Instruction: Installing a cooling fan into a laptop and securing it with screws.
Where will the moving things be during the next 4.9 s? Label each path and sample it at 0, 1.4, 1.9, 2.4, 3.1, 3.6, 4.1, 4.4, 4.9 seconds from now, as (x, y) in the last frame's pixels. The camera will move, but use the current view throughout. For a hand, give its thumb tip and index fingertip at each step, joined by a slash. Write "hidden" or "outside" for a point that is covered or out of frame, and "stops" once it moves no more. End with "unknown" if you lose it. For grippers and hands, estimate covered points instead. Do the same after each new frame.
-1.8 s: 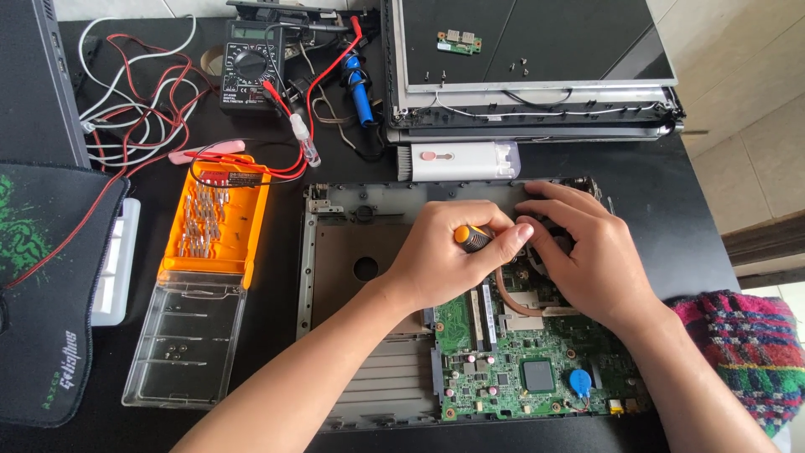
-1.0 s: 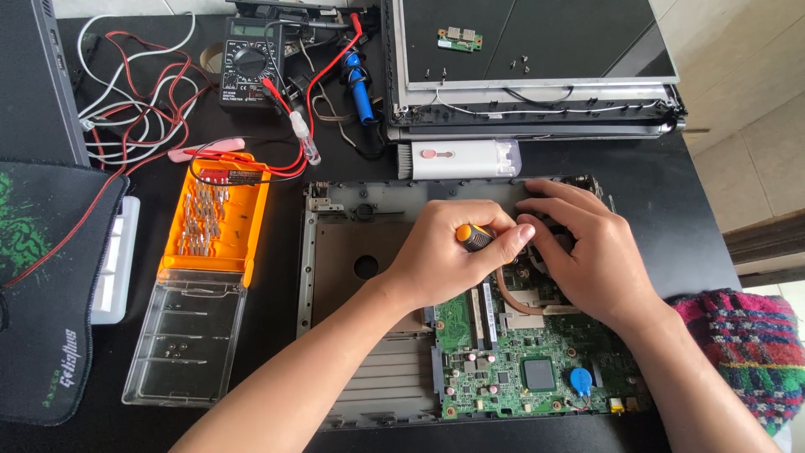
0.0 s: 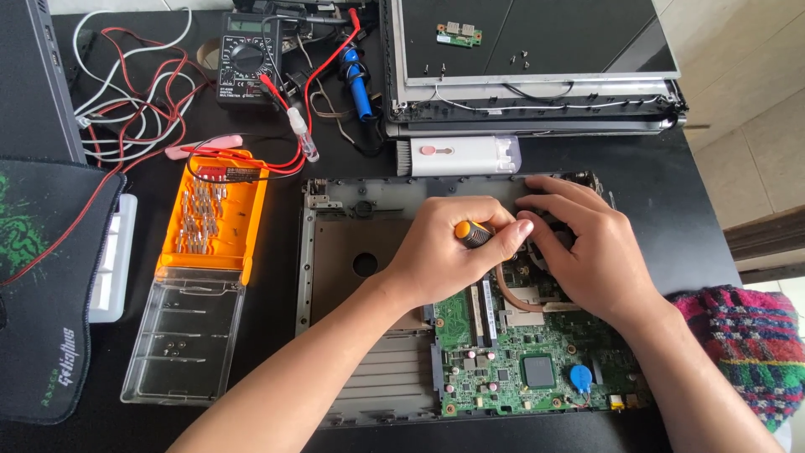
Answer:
left hand: (529, 227)/(519, 249) (529, 227)/(515, 251) (530, 227)/(515, 254) (530, 226)/(519, 251) (529, 225)/(517, 250) (526, 210)/(516, 231) (524, 212)/(514, 229) (518, 203)/(507, 229) (532, 211)/(512, 235)
right hand: (524, 214)/(523, 202) (524, 214)/(524, 203) (525, 215)/(526, 203) (525, 214)/(525, 203) (526, 214)/(525, 202) (541, 205)/(526, 204) (537, 207)/(525, 205) (536, 207)/(525, 203) (545, 203)/(527, 197)

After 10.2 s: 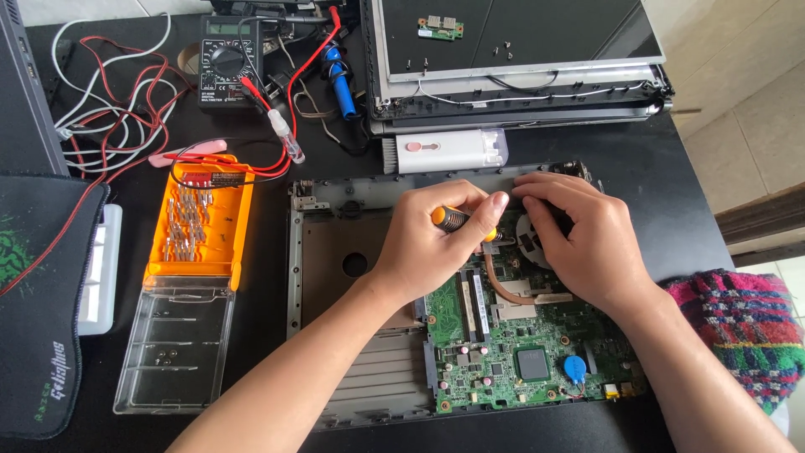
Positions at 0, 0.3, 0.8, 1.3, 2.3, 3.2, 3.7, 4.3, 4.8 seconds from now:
orange and black screwdriver: (460, 223) (459, 223) (463, 222) (466, 223) (488, 212) (489, 212) (482, 207) stops
left hand: (502, 199)/(498, 226) (504, 197)/(497, 224) (511, 205)/(498, 225) (524, 225)/(499, 226) (518, 228)/(509, 210) (522, 228)/(512, 210) (514, 218)/(504, 209) (502, 213)/(498, 217) (501, 214)/(498, 214)

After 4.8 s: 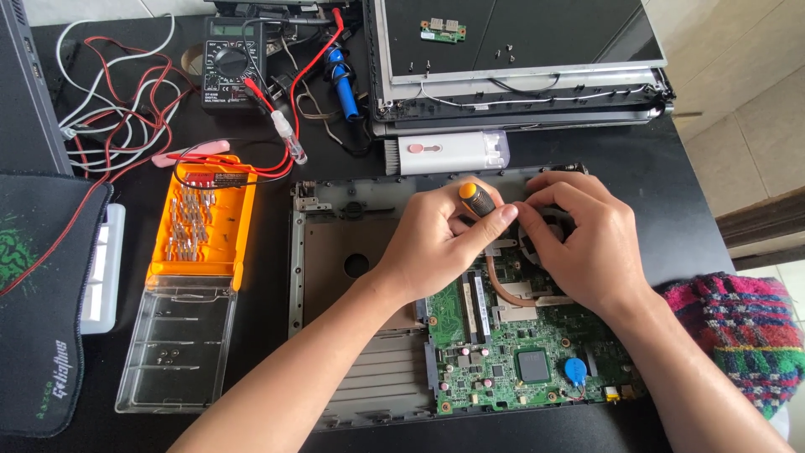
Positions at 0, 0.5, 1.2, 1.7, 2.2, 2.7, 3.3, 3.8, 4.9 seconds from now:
right hand: (524, 202)/(532, 207) (525, 203)/(531, 208) (522, 207)/(535, 209) (525, 202)/(535, 202) (521, 198)/(538, 203) (527, 196)/(538, 204) (528, 193)/(540, 204) (535, 186)/(544, 202) (538, 192)/(544, 203)

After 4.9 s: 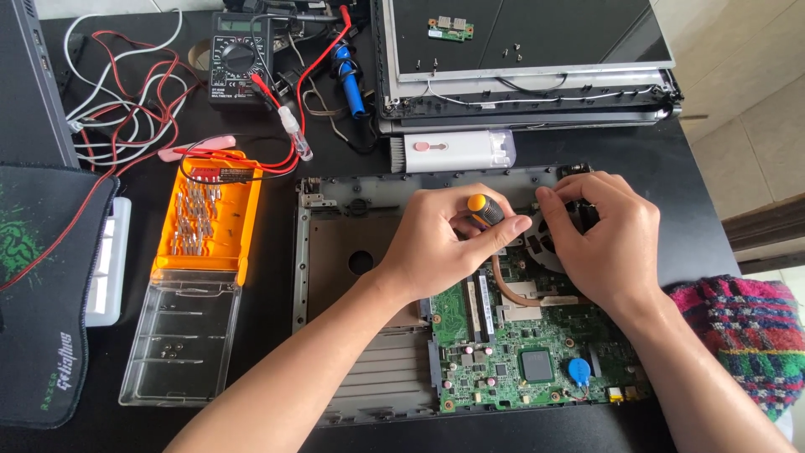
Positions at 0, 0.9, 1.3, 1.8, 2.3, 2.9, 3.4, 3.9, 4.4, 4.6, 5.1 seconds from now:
left hand: (523, 224)/(514, 224) (517, 217)/(507, 225) stops
right hand: (544, 191)/(550, 203) (544, 190)/(551, 202) (539, 188)/(550, 204) (537, 194)/(549, 205) (540, 187)/(550, 204) (539, 188)/(550, 204) (535, 196)/(550, 204) (535, 199)/(549, 205) (531, 203)/(551, 204) (530, 204)/(551, 206) (537, 192)/(551, 202)

